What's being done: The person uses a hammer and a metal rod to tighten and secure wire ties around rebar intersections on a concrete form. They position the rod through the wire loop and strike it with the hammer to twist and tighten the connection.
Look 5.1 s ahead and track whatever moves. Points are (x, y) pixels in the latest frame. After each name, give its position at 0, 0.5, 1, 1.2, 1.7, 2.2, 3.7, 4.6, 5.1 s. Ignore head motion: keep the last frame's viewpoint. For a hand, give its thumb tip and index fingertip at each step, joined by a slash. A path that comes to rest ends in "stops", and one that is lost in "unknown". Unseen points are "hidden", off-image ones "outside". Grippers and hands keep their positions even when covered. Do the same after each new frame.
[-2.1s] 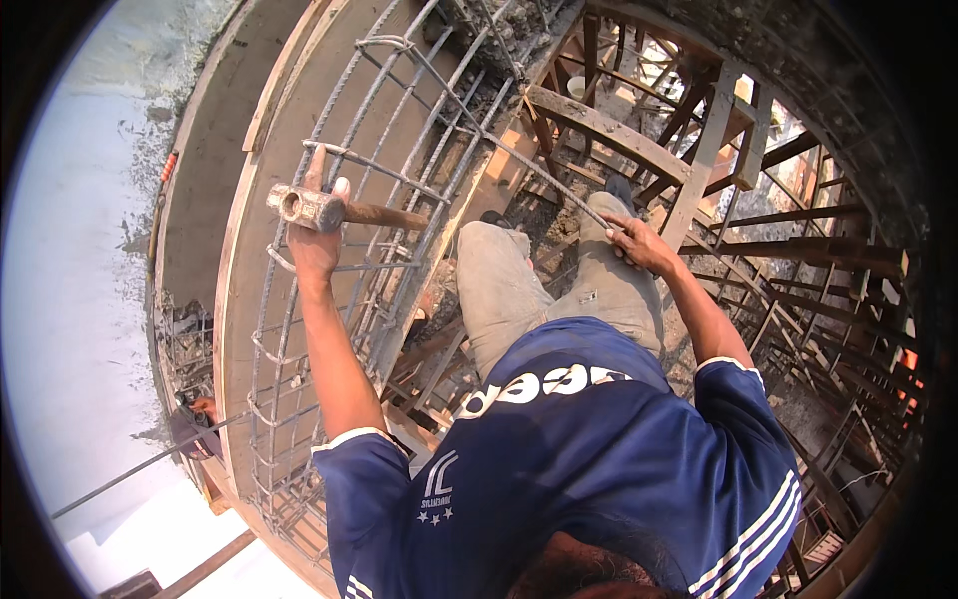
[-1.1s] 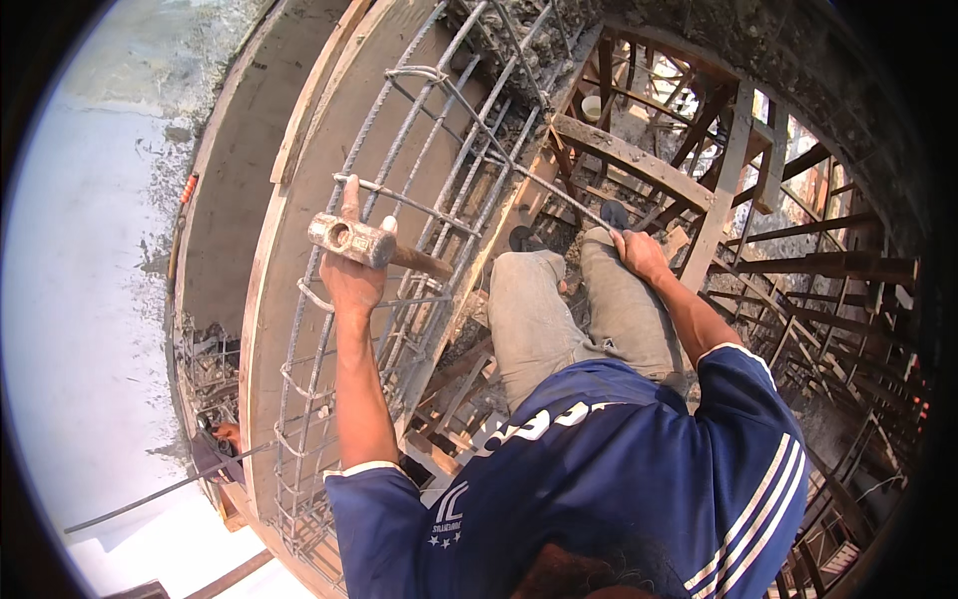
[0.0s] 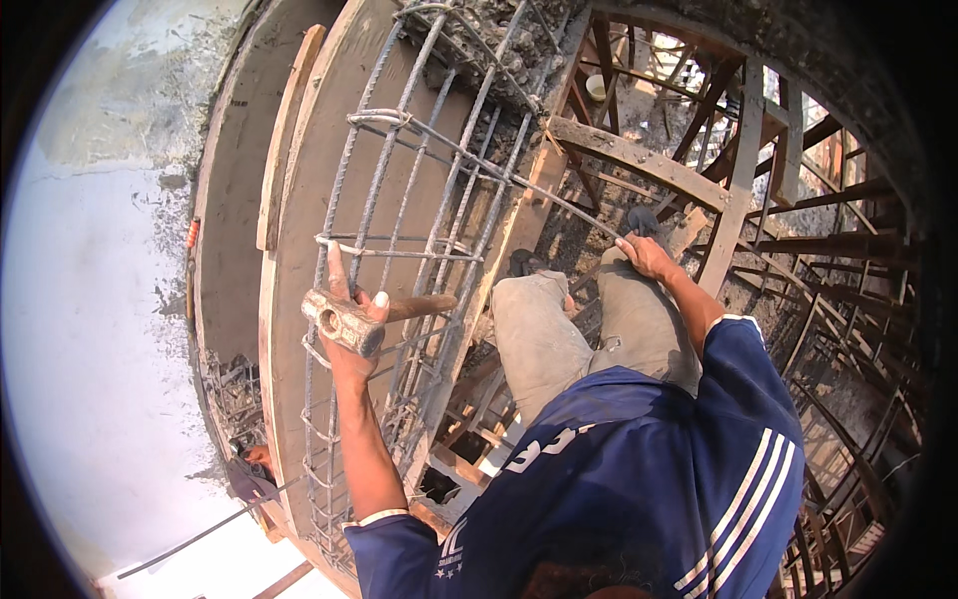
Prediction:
ribbed steel rod: (576, 211) (588, 233) (572, 208) (575, 211) (586, 187) (591, 181) (594, 160) (558, 212) (580, 217)
right hand: (617, 242)/(625, 249) (643, 283)/(651, 291) (614, 239)/(625, 249) (623, 249)/(636, 262) (587, 192)/(585, 180) (597, 203)/(581, 181) (587, 168)/(569, 150) (572, 224)/(554, 208) (623, 240)/(611, 217)

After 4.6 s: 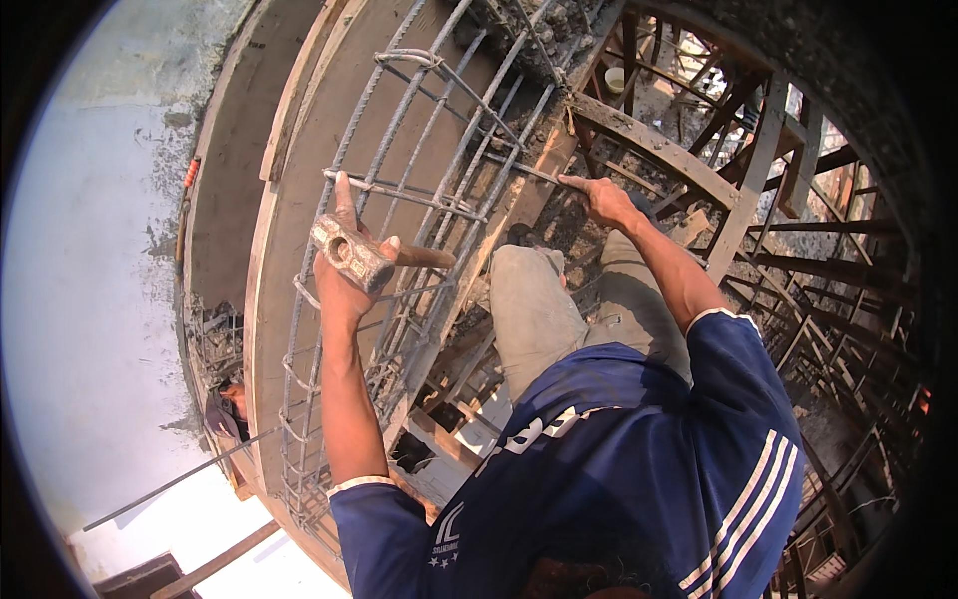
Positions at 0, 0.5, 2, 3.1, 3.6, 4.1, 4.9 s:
ribbed steel rod: (572, 184) (593, 193) (591, 195) (625, 169) (600, 177) (589, 173) (588, 201)
right hand: (584, 199)/(568, 179) (633, 222)/(625, 198) (621, 218)/(624, 213) (628, 194)/(634, 197) (606, 179)/(613, 180) (579, 172)/(590, 176) (577, 204)/(588, 202)

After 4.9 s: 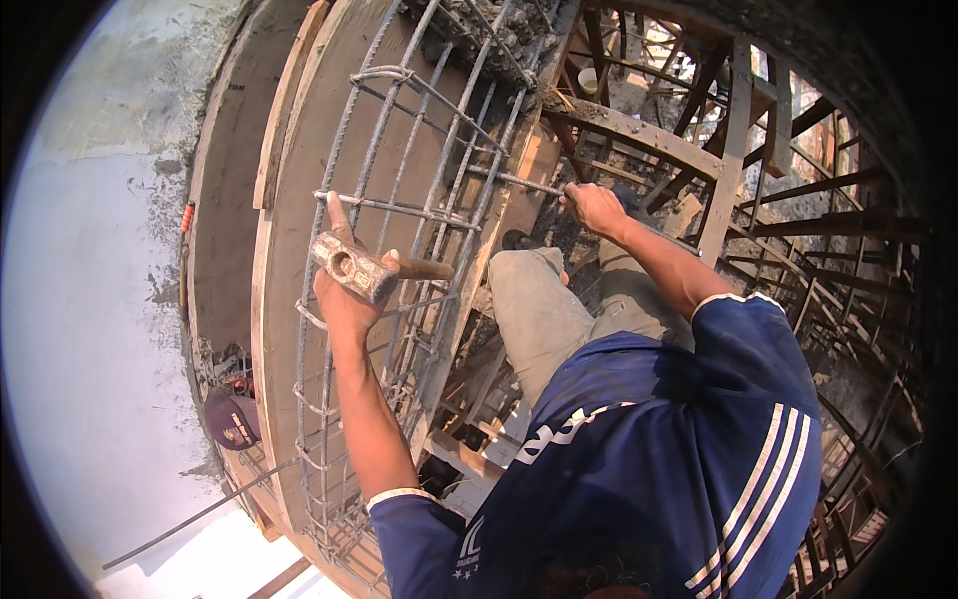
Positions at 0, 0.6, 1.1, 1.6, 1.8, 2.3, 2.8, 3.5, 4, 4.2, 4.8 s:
ribbed steel rod: (576, 196) (561, 201) (578, 221) (572, 205) (570, 196) (574, 188) (606, 198) (590, 190) (599, 137) (607, 125) (586, 152)
left hand: (387, 262)/(346, 215) (390, 260)/(330, 204) (391, 261)/(330, 203) (393, 262)/(334, 203) (394, 265)/(338, 207) (395, 258)/(331, 199) stops
right hand: (566, 201)/(577, 198) (558, 209)/(567, 205) (554, 221)/(567, 215) (560, 200)/(575, 200) (566, 198)/(577, 199) (573, 187)/(574, 184) (594, 203)/(593, 194) (592, 195)/(590, 185) (569, 141)/(589, 137) (583, 130)/(601, 124) (569, 156)/(594, 157)

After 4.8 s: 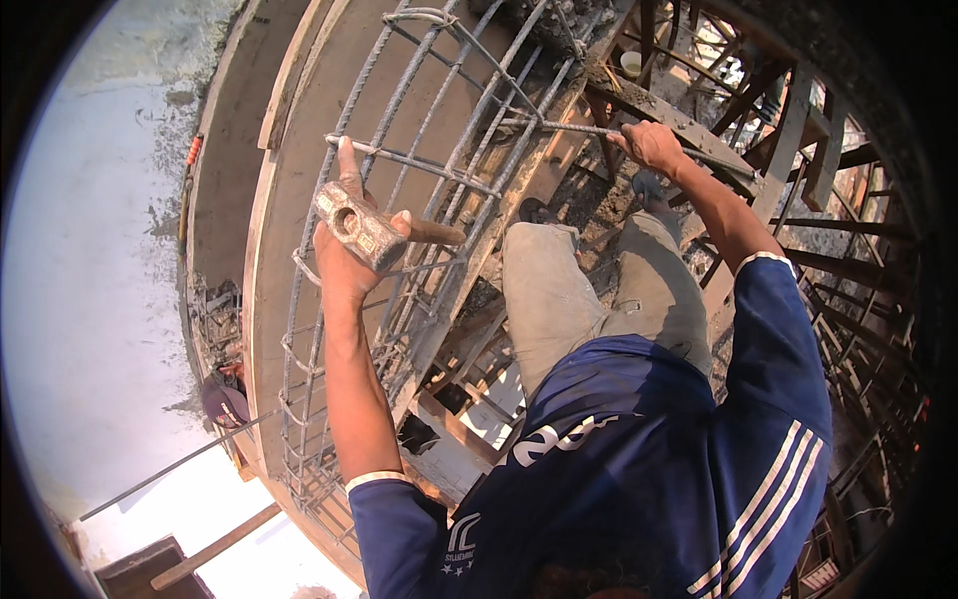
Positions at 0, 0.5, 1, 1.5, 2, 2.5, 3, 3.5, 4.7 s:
short sledgehammer with wooden handle: (382, 229) (382, 227) (388, 216) (400, 203) (407, 196) (403, 205) (400, 210) (390, 249) (611, 349)
ribbed steel rod: (626, 136) (653, 169) (632, 182) (634, 125) (600, 161) (618, 220) (602, 247) (556, 242) (493, 212)
left hand: (399, 223)/(344, 147) (400, 222)/(346, 145) (414, 210)/(352, 139) (415, 213)/(352, 131) (418, 210)/(358, 130) (413, 209)/(353, 135) (414, 216)/(350, 141) (426, 239)/(375, 165) (632, 372)/(635, 344)
right hand: (608, 137)/(634, 144) (643, 170)/(664, 180) (652, 202)/(631, 179) (594, 132)/(588, 133) (605, 164)/(588, 146) (645, 248)/(626, 233) (623, 267)/(603, 260) (550, 238)/(541, 245) (488, 160)/(512, 152)

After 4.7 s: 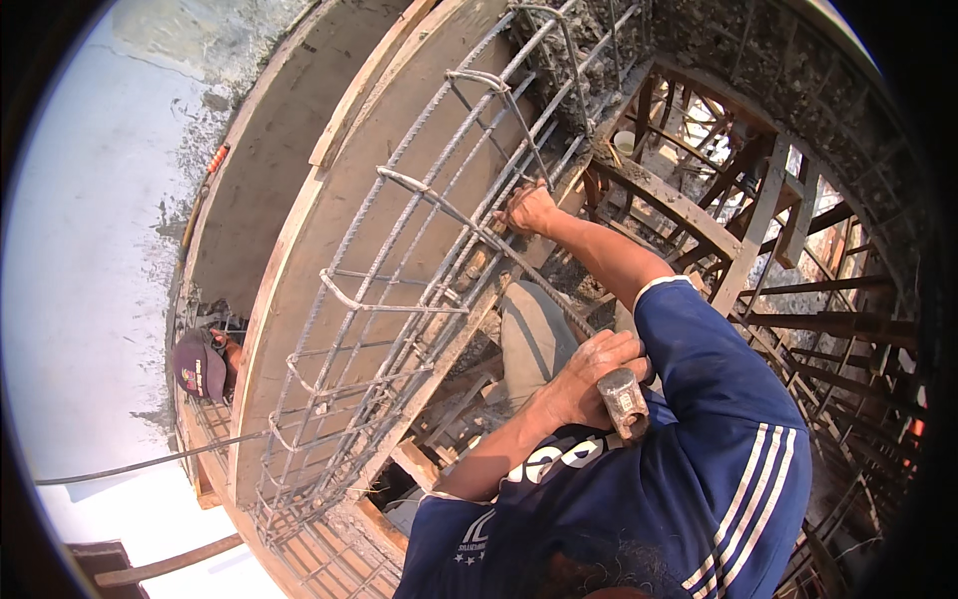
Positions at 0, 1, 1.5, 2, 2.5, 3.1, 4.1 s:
short sledgehammer with wooden handle: (612, 385) (608, 378) (622, 381) (616, 383) (621, 389) (629, 379) (698, 386)
ribbed steel rod: (516, 258) (535, 267) (541, 269) (542, 276) (552, 289) (559, 298) (401, 384)
left hand: (630, 407)/(635, 379) (632, 400)/(640, 382) (643, 406)/(652, 387) (639, 409)/(647, 392) (641, 405)/(649, 389) (648, 396)/(648, 377) (232, 414)/(416, 363)
right hand: (500, 219)/(521, 215) (587, 151)/(603, 135) (593, 181)/(604, 177) (583, 163)/(597, 150) (625, 287)/(628, 254) (634, 379)/(627, 357) (679, 406)/(691, 390)

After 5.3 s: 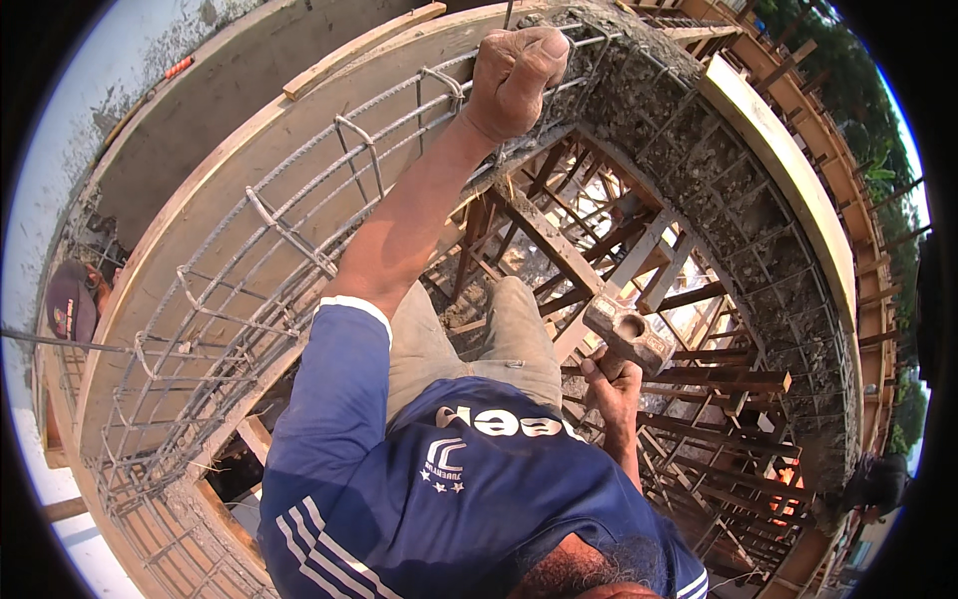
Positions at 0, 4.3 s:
short sledgehammer with wooden handle: (623, 341) (827, 364)
left hand: (551, 36)/(534, 75) outside
right hand: (581, 365)/(590, 359) (878, 383)/(876, 331)

